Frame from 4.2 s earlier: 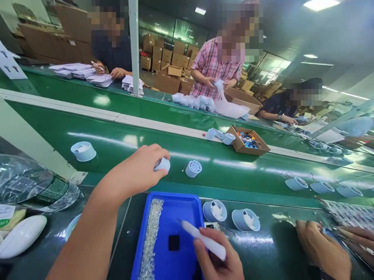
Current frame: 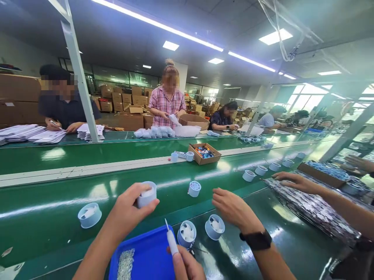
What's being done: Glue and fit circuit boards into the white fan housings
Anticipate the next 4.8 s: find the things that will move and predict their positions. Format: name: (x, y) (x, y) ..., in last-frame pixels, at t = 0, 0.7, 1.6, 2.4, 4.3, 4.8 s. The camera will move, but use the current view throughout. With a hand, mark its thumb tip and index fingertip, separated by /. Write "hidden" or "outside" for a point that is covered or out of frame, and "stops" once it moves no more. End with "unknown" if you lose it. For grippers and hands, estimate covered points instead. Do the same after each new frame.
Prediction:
white pen-shaped tool with metal tip: (172, 241) (164, 266) (148, 276) outside hidden hidden
pale blue-white fan housing: hidden (129, 219) (121, 224) stops
pale blue-white fan housing: (89, 215) (89, 215) (109, 206) (72, 222) outside outside
left hand: (157, 196)/(148, 193) (153, 212)/(153, 199) (126, 198)/(124, 196) (133, 187)/(123, 188) (96, 259)/(94, 274) outside
right hand: (215, 192)/(222, 205) (173, 241)/(174, 244) (150, 277)/(151, 259) outside unknown

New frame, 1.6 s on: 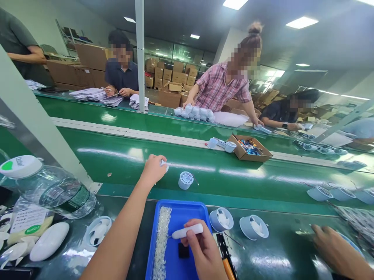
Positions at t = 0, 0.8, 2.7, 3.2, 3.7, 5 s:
white pen-shaped tool with metal tip: (187, 231) (225, 262) hidden hidden hidden (187, 257)
pale blue-white fan housing: (164, 164) (175, 164) (144, 208) (113, 233) (149, 193) (182, 180)
left hand: (167, 163)/(165, 161) (190, 155)/(177, 152) (156, 201)/(152, 210) (113, 216)/(115, 248) (160, 191)/(147, 184) (131, 197)/(132, 191)
right hand: (190, 233)/(189, 220) (226, 264)/(221, 254) unknown

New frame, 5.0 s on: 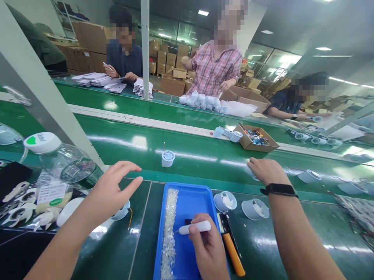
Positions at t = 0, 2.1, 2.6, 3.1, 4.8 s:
white pen-shaped tool with metal tip: (195, 228) (229, 246) (223, 245) (224, 243) hidden
pale blue-white fan housing with yellow wire: (121, 210) (133, 187) hidden hidden (138, 187)
left hand: (142, 176)/(142, 171) (137, 185)/(131, 177) unknown
right hand: (193, 222)/(190, 225) (224, 237)/(224, 243) (217, 236)/(218, 243) (220, 237)/(220, 241) unknown

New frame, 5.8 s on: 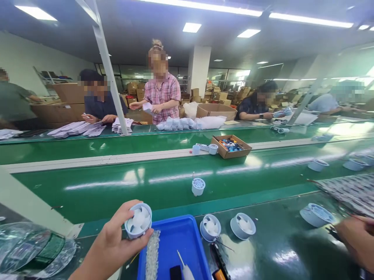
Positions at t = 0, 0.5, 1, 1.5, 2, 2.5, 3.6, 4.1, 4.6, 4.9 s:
pale blue-white fan housing with yellow wire: (138, 220) (158, 190) (191, 197) stops
black circuit board with orange battery: (219, 263) (219, 263) (219, 263) outside outside (231, 255) (234, 279) outside outside (239, 279)
left hand: (150, 228)/(135, 213) (155, 193)/(159, 184) (211, 235)/(224, 215) (225, 259)/(229, 253) (225, 253)/(227, 246) (228, 255)/(223, 229) (236, 253)/(227, 247) (235, 254)/(232, 249) (235, 254)/(235, 250) (234, 255)/(237, 251)

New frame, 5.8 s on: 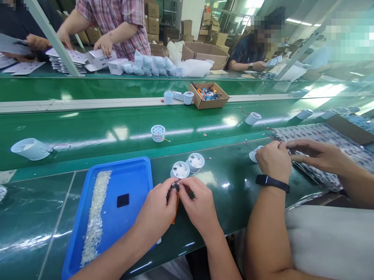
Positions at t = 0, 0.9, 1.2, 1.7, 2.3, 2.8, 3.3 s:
black circuit board with orange battery: (175, 199) (178, 191) (179, 190) (171, 205) (176, 207) (170, 204) (167, 201)
left hand: (175, 187)/(182, 181) (176, 190)/(186, 186) (177, 190)/(186, 185) (177, 192)/(178, 178) (182, 204)/(181, 193) (173, 203)/(175, 192) (167, 202)/(169, 192)
right hand: (182, 186)/(176, 186) (184, 187)/(178, 187) (184, 187)/(177, 188) (186, 186)/(181, 186) (192, 191)/(190, 189) (187, 178)/(182, 173) (182, 180)/(180, 176)

